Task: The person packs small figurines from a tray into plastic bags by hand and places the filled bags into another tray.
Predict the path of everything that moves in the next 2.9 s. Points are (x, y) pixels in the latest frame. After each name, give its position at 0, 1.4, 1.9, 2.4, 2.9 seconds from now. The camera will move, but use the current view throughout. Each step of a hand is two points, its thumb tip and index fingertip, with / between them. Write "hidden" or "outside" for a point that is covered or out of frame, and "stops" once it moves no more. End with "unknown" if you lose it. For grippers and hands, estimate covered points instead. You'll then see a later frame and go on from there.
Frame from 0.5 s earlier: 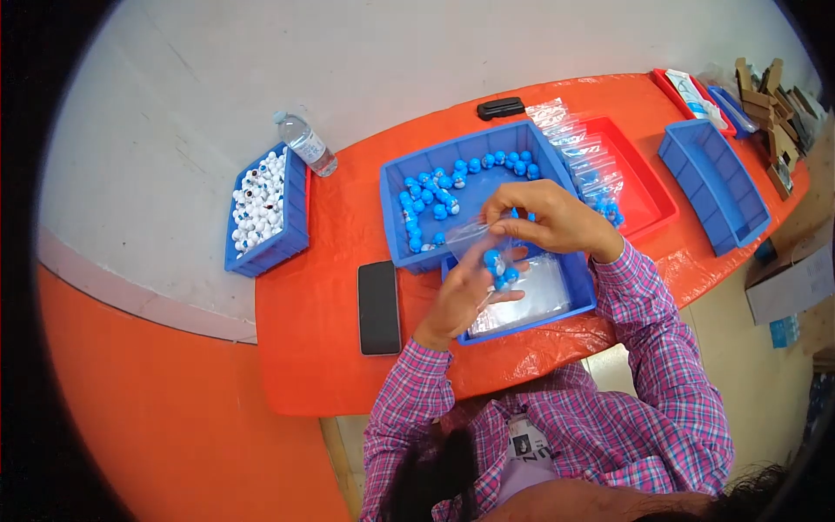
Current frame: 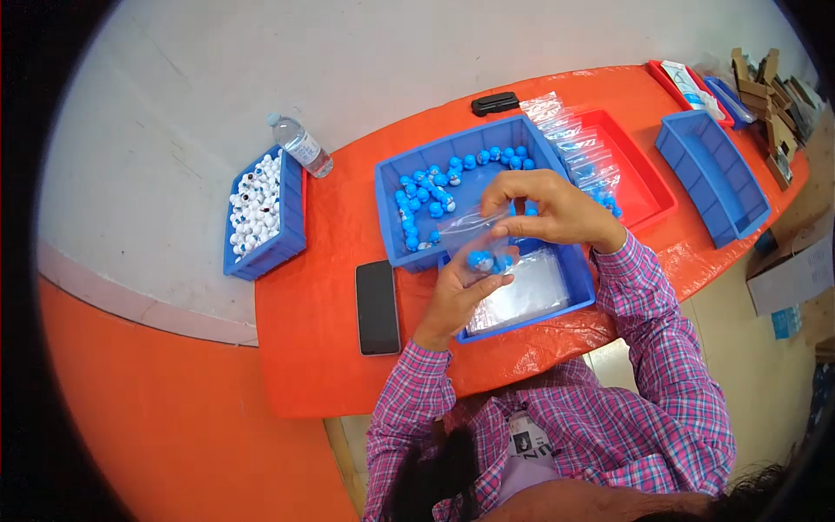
clear zip bag with blue figurines: (479, 244) (483, 255) (487, 257) (495, 244) (441, 226)
left hand: (503, 280)/(495, 233) (506, 280)/(498, 250) (477, 264)/(509, 244) (496, 270)/(504, 249) (460, 251)/(461, 220)
right hand: (495, 223)/(497, 216) (503, 253)/(507, 243) (498, 245)/(504, 243) (494, 231)/(495, 227) (498, 233)/(491, 213)

